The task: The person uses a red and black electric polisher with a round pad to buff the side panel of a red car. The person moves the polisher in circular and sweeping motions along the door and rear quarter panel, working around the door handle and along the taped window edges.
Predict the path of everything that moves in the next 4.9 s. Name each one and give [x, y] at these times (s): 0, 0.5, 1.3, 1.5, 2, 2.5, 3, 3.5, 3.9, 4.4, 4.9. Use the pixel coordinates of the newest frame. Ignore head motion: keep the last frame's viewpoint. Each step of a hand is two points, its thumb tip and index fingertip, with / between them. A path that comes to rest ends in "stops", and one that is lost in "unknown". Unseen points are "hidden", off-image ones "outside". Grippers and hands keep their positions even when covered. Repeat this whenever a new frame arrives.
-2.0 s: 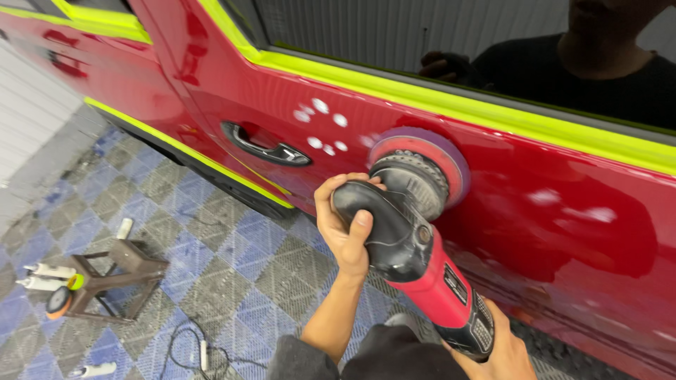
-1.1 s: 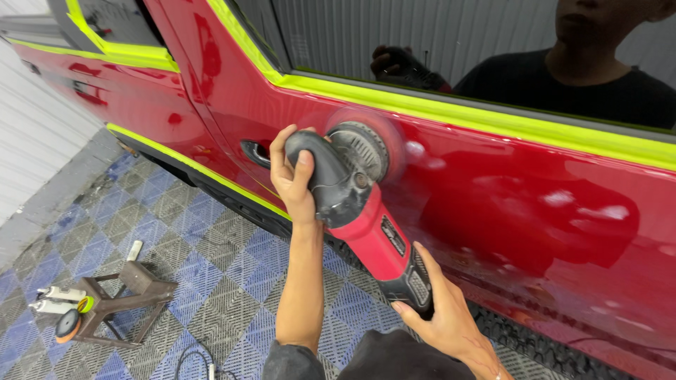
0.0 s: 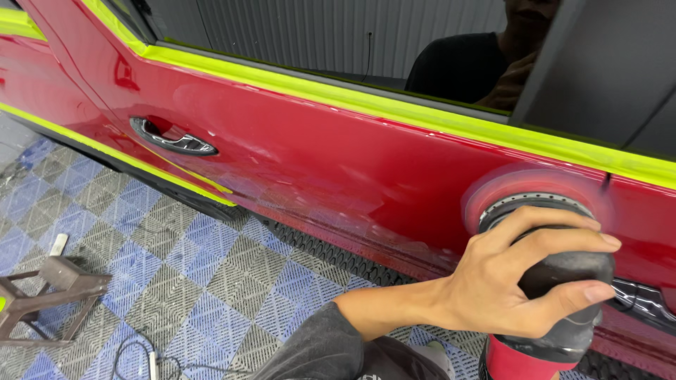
red and black electric polisher: [544, 301] [364, 247] [228, 231] [267, 261] [320, 285] [347, 294] [398, 319] [404, 321] [313, 273] [307, 263] [437, 295]
left hand: [590, 282]/[583, 240] [319, 202]/[310, 172] [145, 201]/[152, 174] [195, 241]/[201, 218] [266, 263]/[281, 256] [300, 276]/[296, 265] [345, 297]/[343, 279] [341, 295]/[341, 276] [262, 251]/[261, 240] [248, 231]/[247, 214] [390, 269]/[383, 240]
right hand: [505, 349]/[537, 325] [382, 358]/[416, 285] [288, 325]/[291, 250] [326, 350]/[327, 278] [372, 344]/[355, 288] [396, 343]/[378, 297] outside/[435, 326] outside/[456, 328] [359, 324]/[349, 275] [353, 327]/[355, 277] outside/[491, 331]

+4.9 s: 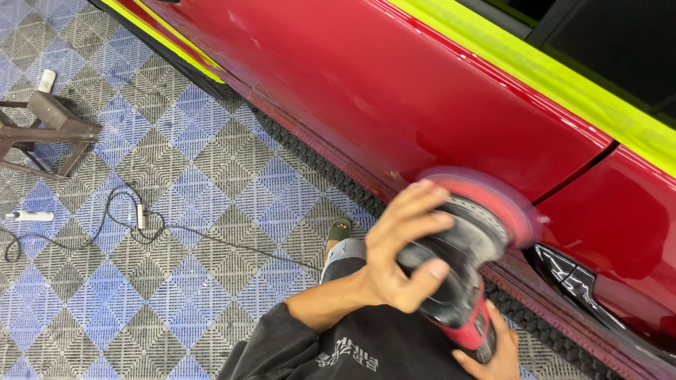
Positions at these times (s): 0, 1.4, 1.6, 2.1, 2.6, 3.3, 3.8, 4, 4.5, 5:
red and black electric polisher: [459, 269] [282, 194] [352, 226] [377, 231] [248, 173] [286, 189] [351, 221] [372, 240] [411, 250] [461, 257]
left hand: [438, 256]/[440, 211] [219, 159]/[218, 128] [289, 188]/[288, 157] [314, 193]/[305, 166] [191, 139]/[185, 117] [247, 159]/[252, 147] [304, 187]/[311, 175] [320, 203]/[329, 195] [344, 215]/[332, 186] [485, 212]/[463, 195]
right hand: [457, 353]/[489, 300] [323, 267]/[330, 214] [394, 299]/[409, 249] [423, 299]/[432, 251] [292, 237]/[294, 191] [311, 249]/[313, 204] [390, 289]/[391, 237] [417, 314]/[423, 254] [461, 353]/[481, 289] [457, 342]/[494, 296]

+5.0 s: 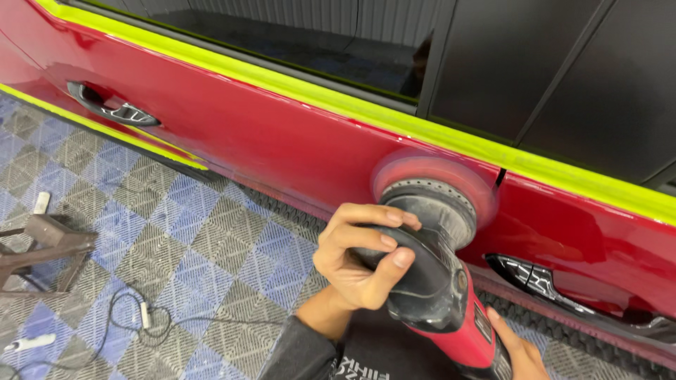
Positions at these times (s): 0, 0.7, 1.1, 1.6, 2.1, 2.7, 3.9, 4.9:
red and black electric polisher: [438, 280] [438, 267] [428, 266] [398, 233] [328, 205] [373, 207] [492, 187] [275, 129]
left hand: [405, 246]/[386, 239] [426, 226]/[406, 212] [417, 211]/[402, 193] [384, 174]/[366, 164] [257, 138]/[245, 128] [334, 137]/[320, 121] [639, 60]/[631, 39] outside
right hand: [476, 362]/[495, 308] [470, 348]/[488, 301] [443, 364]/[472, 296] [415, 343]/[444, 275] [363, 317]/[386, 243] [398, 314]/[429, 248] [480, 274]/[502, 223] [312, 219]/[351, 171]

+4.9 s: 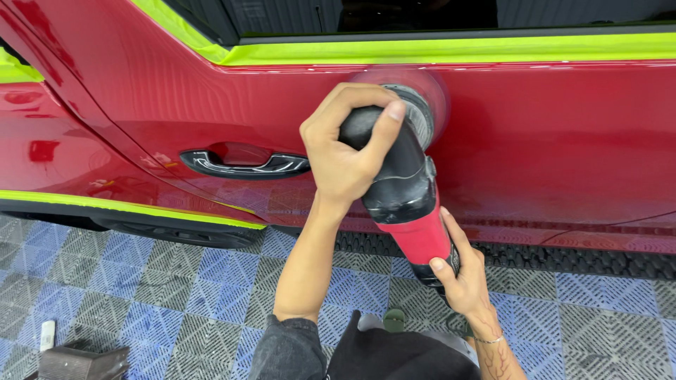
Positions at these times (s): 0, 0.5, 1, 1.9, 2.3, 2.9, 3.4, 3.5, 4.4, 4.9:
red and black electric polisher: [404, 190] [319, 173] [285, 178] [469, 225] [540, 241] [526, 254] [448, 273] [437, 274] [413, 278] [480, 280]
left hand: [396, 106]/[390, 100] [274, 90]/[271, 89] [217, 109]/[219, 108] [491, 198]/[485, 192] [599, 217]/[591, 211] [555, 255]/[541, 244] [435, 266]/[427, 256] [419, 266]/[412, 258] [383, 269]/[380, 261] [474, 274]/[465, 262]
right hand: [431, 257]/[444, 210] [363, 245]/[379, 196] [333, 248]/[346, 196] [484, 290]/[489, 247] [545, 308]/[540, 275] [538, 318]/[536, 285] [471, 330]/[480, 280] [461, 331]/[473, 281] [442, 332]/[454, 286] [501, 336]/[510, 291]

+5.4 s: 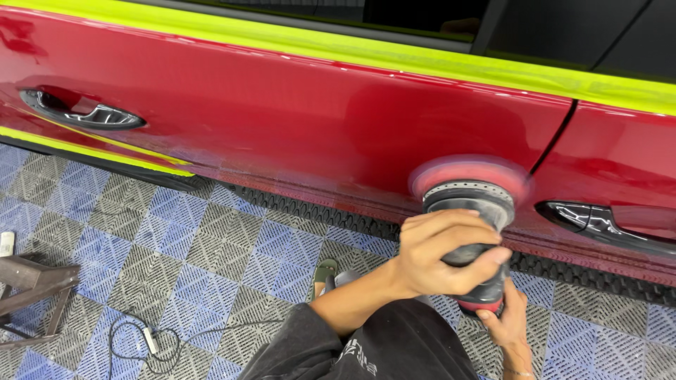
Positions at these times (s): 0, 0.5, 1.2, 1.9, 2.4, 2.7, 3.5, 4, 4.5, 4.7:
red and black electric polisher: [473, 243] [498, 228] [381, 187] [229, 156] [90, 133] [64, 124] [239, 168] [350, 190] [461, 213] [428, 208]
left hand: [504, 251]/[494, 236] [580, 198]/[594, 191] [400, 118]/[386, 113] [122, 54]/[127, 54] outside outside [154, 74]/[160, 77] [338, 112]/[332, 104] [517, 198]/[503, 187] [437, 208]/[428, 197]
right hand: [475, 310]/[487, 273] [491, 312]/[485, 277] [388, 284]/[408, 228] [285, 285]/[307, 187] [198, 266]/[219, 175] [180, 259]/[186, 161] [287, 253]/[306, 192] [374, 267]/[390, 216] [457, 282]/[456, 236] [431, 277]/[432, 235]

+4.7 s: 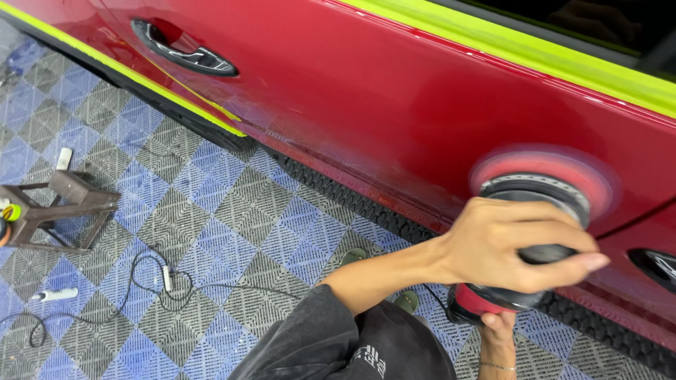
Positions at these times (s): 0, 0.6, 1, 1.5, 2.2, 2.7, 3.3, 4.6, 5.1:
red and black electric polisher: [523, 248] [337, 218] [296, 222] [398, 262] [467, 283] [363, 256] [286, 232] [374, 272] [358, 276]
left hand: [594, 263]/[585, 248] [292, 193]/[293, 190] [232, 191]/[241, 190] [347, 235]/[350, 233] [412, 270]/[413, 264] [307, 241]/[311, 238] [232, 214]/[242, 210] [311, 255]/[317, 249] [306, 260]/[316, 251]
right hand: [487, 314]/[493, 270] [350, 294]/[368, 249] [322, 293]/[345, 248] [415, 335]/[435, 287] [508, 360]/[518, 305] [402, 318]/[413, 272] [324, 294]/[328, 242] [433, 346]/[435, 287] [408, 336]/[407, 285]

